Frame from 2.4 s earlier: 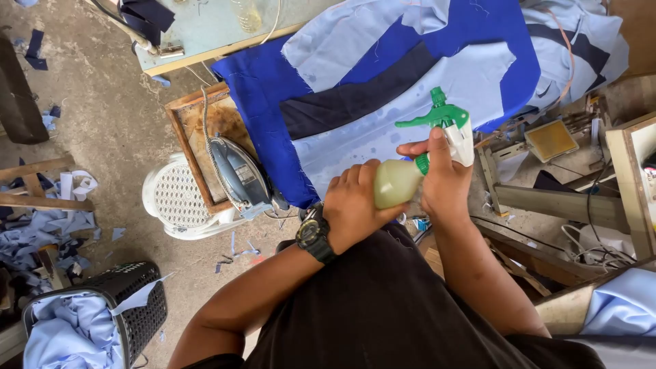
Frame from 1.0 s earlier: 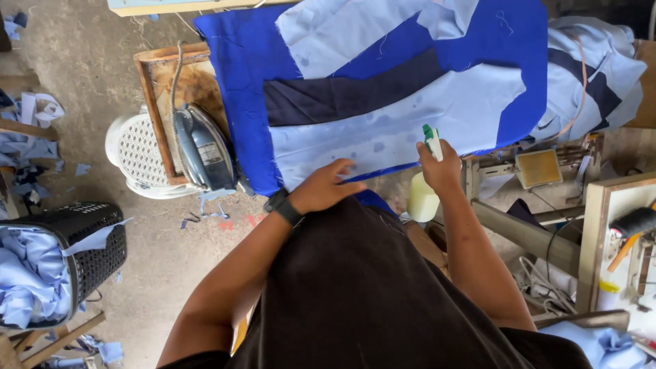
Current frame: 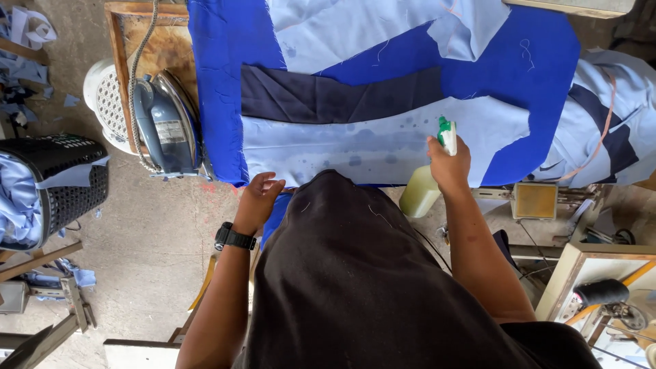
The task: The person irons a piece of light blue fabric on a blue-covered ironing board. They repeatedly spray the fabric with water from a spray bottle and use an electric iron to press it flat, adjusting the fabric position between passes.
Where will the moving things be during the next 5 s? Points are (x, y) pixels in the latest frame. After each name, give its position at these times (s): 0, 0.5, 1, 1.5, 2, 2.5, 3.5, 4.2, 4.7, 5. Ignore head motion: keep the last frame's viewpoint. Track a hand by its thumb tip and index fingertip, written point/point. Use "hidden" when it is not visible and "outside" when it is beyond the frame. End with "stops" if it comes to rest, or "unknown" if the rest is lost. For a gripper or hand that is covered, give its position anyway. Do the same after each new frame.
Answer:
spray bottle with green and white trigger: (428, 179) (428, 176) (425, 181) (419, 183) (407, 187) (397, 191) (409, 184) (426, 176) (433, 171) (439, 170)
right hand: (427, 140)/(433, 146) (426, 135)/(432, 140) (413, 142)/(422, 145) (401, 146)/(414, 148) (383, 153)/(399, 154) (366, 157)/(383, 157) (386, 148)/(403, 150) (416, 134)/(427, 141) (423, 131)/(432, 137) (436, 125)/(443, 131)

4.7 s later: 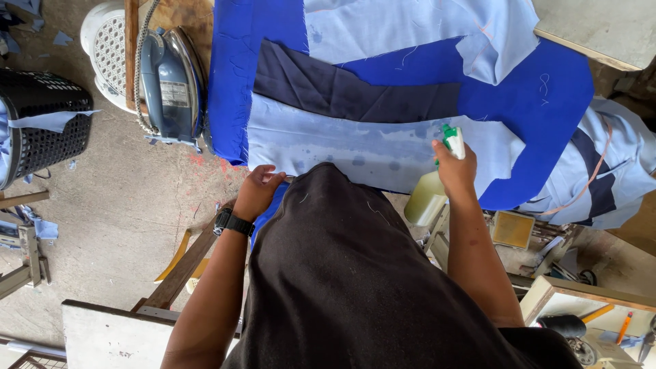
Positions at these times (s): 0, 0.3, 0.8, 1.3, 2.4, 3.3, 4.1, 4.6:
spray bottle with green and white trigger: (434, 186) (439, 185) (444, 182) (442, 180) (452, 184) (446, 177) (435, 180) (430, 178)
left hand: (285, 173)/(273, 169) (284, 173)/(274, 169) (286, 173)/(275, 169) (284, 172)/(274, 169) (436, 117)/(443, 105) (439, 138)/(449, 83) (417, 140)/(426, 95) (418, 142)/(424, 91)
right hand: (431, 144)/(439, 152) (445, 141)/(450, 148) (452, 137)/(458, 145) (451, 136)/(456, 145) (453, 145)/(459, 142) (449, 133)/(450, 144) (430, 139)/(434, 148) (424, 136)/(429, 145)

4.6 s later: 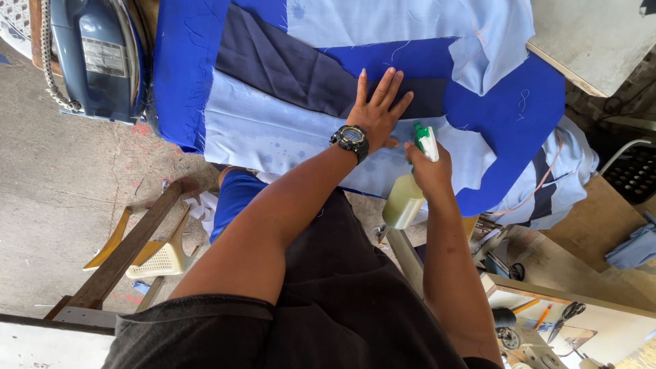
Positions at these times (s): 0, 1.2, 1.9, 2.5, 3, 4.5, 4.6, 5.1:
spray bottle with green and white trigger: (410, 190) (391, 207) (351, 223) (323, 237) (345, 203) (556, 110) stops
blue and chrome electric iron: (100, 53) (100, 53) (100, 53) (100, 53) (100, 53) (128, 87) (174, 101) (339, 98)
left hand: (399, 146)/(413, 92) (402, 152)/(395, 156) (379, 167)/(367, 173) (340, 186)/(332, 184) (166, 165)/(173, 160) (128, 105)/(101, 111) (172, 115)/(153, 105) (356, 150)/(343, 130)
right hand: (409, 144)/(412, 154) (387, 179)/(395, 175) (349, 198)/(361, 206) (333, 204)/(345, 212) (360, 166)/(372, 176) (591, 91)/(622, 99) (568, 116)/(613, 122) (321, 128)/(356, 82)

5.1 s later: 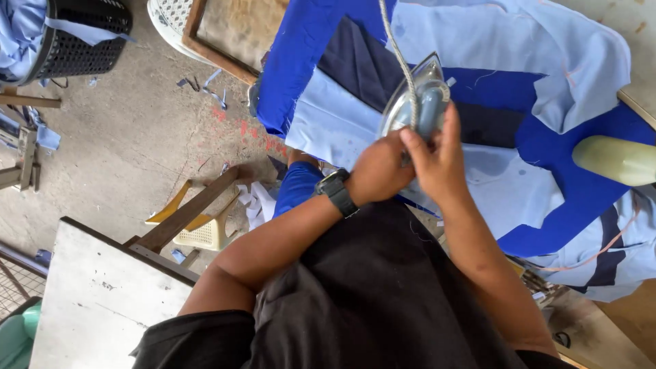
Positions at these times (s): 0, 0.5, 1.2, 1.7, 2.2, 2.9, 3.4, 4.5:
blue and chrome electric iron: (418, 111) (423, 156) (418, 134) (404, 125) (360, 98) (364, 99) (348, 91) (333, 89)
light blue fabric piece with navy panel: (369, 121) (369, 121) (364, 121) (359, 120) (364, 136) (371, 140) stops
left hand: (423, 158)/(413, 140) (347, 114)/(336, 99) (323, 71)/(310, 64) (320, 69)/(302, 75) (317, 75)/(313, 69) (343, 168)/(342, 129) (315, 133)/(293, 111) (288, 129)/(281, 132)
right hand: (399, 131)/(438, 98) (415, 158)/(436, 132) (427, 131)/(429, 114) (399, 125)/(407, 107) (351, 96)/(365, 78) (356, 100)/(369, 74) (338, 91)/(355, 69) (322, 88)/(338, 69)

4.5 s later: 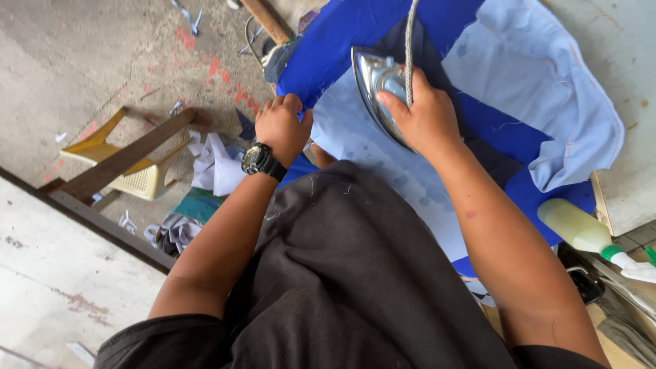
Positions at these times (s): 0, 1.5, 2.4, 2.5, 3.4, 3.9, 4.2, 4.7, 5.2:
blue and chrome electric iron: (387, 95) (469, 167) (434, 139) (429, 133) (404, 112) (444, 144) (523, 197) (530, 171) (552, 166)
light blue fabric piece with navy panel: (395, 154) (414, 146) (397, 149) (396, 148) (386, 149) (429, 156) stops
left hand: (307, 111)/(297, 112) (361, 62)/(349, 68) (362, 62)/(355, 68) (362, 63)/(354, 68) (316, 120)/(305, 122) (360, 79)/(349, 60) (428, 142)/(432, 113) (405, 95)/(400, 64) (475, 201)/(486, 188)
right hand: (383, 94)/(400, 75) (457, 173)/(467, 153) (418, 145)/(441, 124) (411, 138)/(435, 118) (383, 112)/(415, 96) (434, 146)/(450, 133) (534, 182)/(535, 184) (536, 169)/(537, 163) (561, 157)/(563, 151)

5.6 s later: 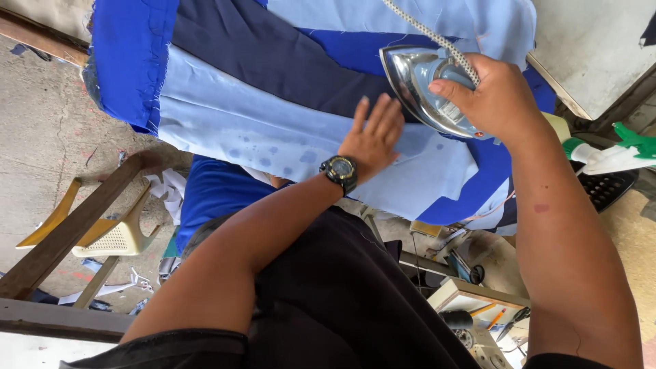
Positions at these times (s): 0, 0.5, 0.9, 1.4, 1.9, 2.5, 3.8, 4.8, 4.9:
blue and chrome electric iron: (433, 90) (424, 97) (424, 101) (422, 115) (405, 120) (365, 121) (436, 146) (401, 82) (400, 81)
light blue fabric piece with navy panel: (318, 117) (318, 117) (318, 117) (318, 117) (318, 117) (308, 117) (265, 95) (248, 85) (248, 85)
left hand: (402, 156)/(405, 115) (387, 198)/(406, 173) (359, 162)/(359, 141) (199, 58)/(165, 47) (197, 55)/(170, 46) (195, 54)/(159, 72) (130, 22)/outside (355, 110)/(341, 40) (355, 110)/(341, 41)
right hand: (434, 82)/(443, 71) (417, 110)/(431, 78) (412, 123)/(424, 89) (412, 142)/(424, 109) (389, 148)/(408, 114) (342, 139)/(367, 108) (445, 136)/(454, 148) (385, 104)/(398, 66) (384, 105)/(401, 66)

